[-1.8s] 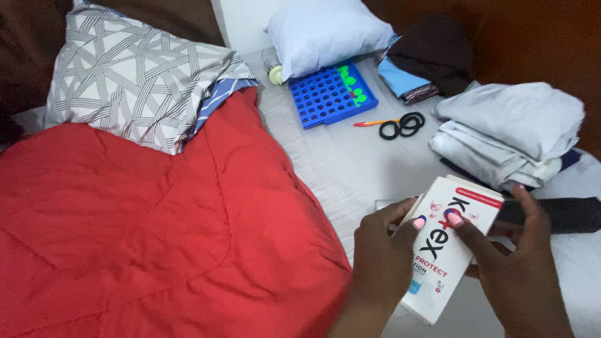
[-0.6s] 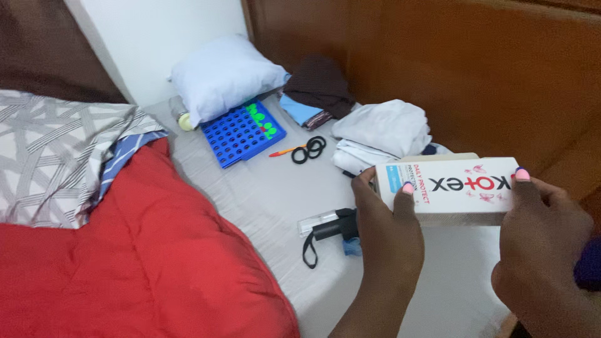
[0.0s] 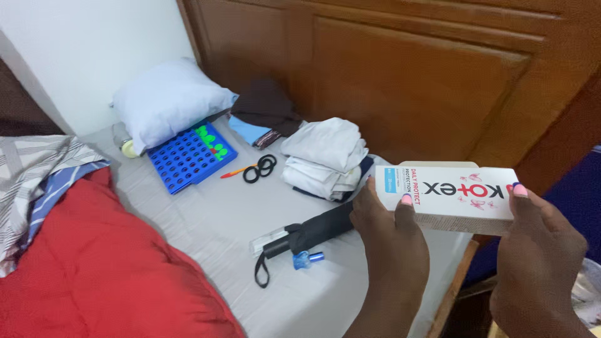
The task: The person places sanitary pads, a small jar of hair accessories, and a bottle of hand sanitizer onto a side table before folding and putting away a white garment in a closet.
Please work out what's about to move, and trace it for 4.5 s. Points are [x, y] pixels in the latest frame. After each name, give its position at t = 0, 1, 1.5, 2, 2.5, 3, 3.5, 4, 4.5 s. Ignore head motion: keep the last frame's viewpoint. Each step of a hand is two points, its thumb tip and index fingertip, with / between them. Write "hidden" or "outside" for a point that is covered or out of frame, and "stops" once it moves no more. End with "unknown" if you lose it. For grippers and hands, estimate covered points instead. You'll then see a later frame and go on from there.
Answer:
white Kotex box: [447, 195] outside outside outside outside outside outside outside outside
left hand: [407, 203]/[371, 182] outside outside outside outside outside outside outside outside
right hand: [522, 194]/[510, 193] outside unknown

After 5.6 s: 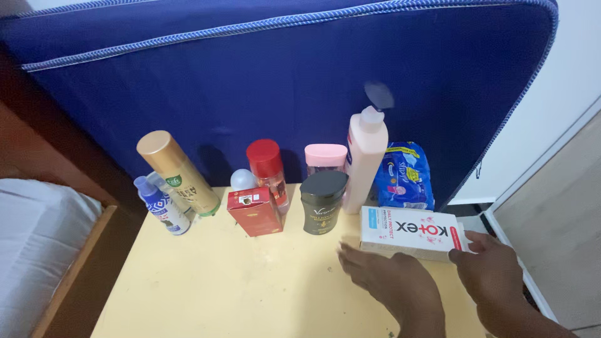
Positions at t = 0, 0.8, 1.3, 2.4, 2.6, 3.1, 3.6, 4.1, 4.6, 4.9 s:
white Kotex box: [411, 232] [397, 230] [390, 227] [382, 231] [383, 234] [375, 229] [358, 212] stops
left hand: [391, 261]/[336, 243] [387, 254]/[355, 223] [388, 258]/[356, 216] [396, 273]/[387, 233] [399, 277]/[387, 235] [392, 275]/[380, 232] [391, 260]/[381, 222] [362, 218]/[358, 199] [315, 135]/[306, 110] [270, 42]/[264, 23]
right hand: [453, 256]/[471, 237] [443, 237]/[444, 223] [415, 230]/[444, 212] [408, 244]/[428, 223] [423, 249]/[426, 211] [408, 251]/[412, 210] [394, 229]/[400, 200] [378, 177]/[384, 151] [341, 98]/[344, 71] [314, 8]/outside

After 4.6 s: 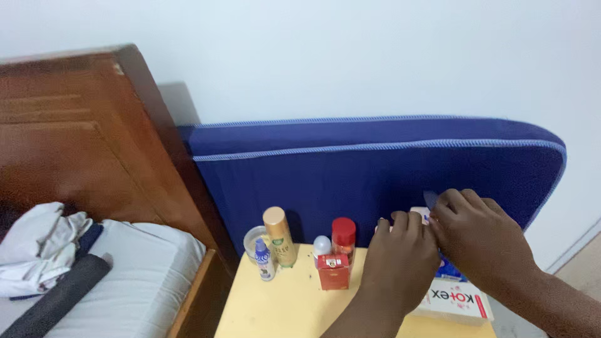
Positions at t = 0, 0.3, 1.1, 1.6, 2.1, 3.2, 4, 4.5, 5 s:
left hand: [425, 255]/[417, 238] [411, 214]/[405, 201] outside outside unknown
right hand: [439, 231]/[439, 214] [433, 196]/[431, 182] outside outside unknown

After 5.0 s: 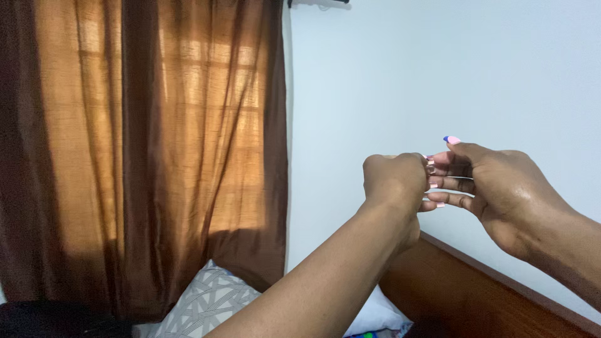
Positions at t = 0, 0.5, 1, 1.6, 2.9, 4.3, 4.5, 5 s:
left hand: [411, 166]/[436, 173] [365, 183]/[375, 188] [331, 195]/[340, 199] [304, 227]/[309, 228] [281, 335]/[271, 327] outside outside outside
right hand: [458, 145]/[437, 165] [392, 167]/[380, 181] [359, 187]/[351, 197] [329, 218]/[325, 226] [289, 317]/[289, 320] outside/[279, 327] outside/[283, 329] [289, 335]/[288, 321]

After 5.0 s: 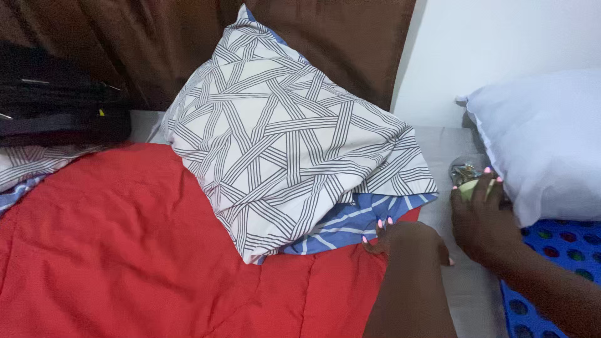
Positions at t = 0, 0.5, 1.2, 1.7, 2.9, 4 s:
small clear jar with pale green lid: [470, 179] [459, 176] [439, 190] [439, 210] [600, 60] hidden
left hand: [440, 276]/[406, 261] [447, 261]/[413, 234] [456, 259]/[414, 246] [459, 258]/[413, 217] outside unknown
right hand: [457, 212]/[459, 184] [438, 194]/[487, 164] [428, 209]/[460, 165] [434, 205]/[478, 194] outside unknown

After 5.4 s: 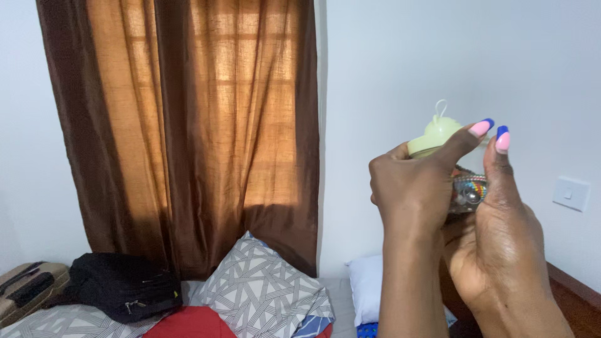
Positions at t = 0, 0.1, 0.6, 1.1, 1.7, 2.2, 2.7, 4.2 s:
small clear jar with pale green lid: [453, 173] [449, 174] [464, 185] [451, 204] [465, 223] [462, 233] [442, 247] outside
left hand: [483, 127]/[458, 155] [480, 129]/[453, 155] [457, 124]/[439, 135] [435, 151]/[433, 154] [467, 164]/[469, 177] [445, 160]/[448, 161] [451, 161]/[415, 169] unknown
right hand: [510, 142]/[472, 163] [502, 140]/[458, 155] [500, 156]/[459, 158] [473, 187]/[450, 194] [516, 195]/[479, 202] [505, 201]/[460, 205] [484, 227]/[446, 220] unknown

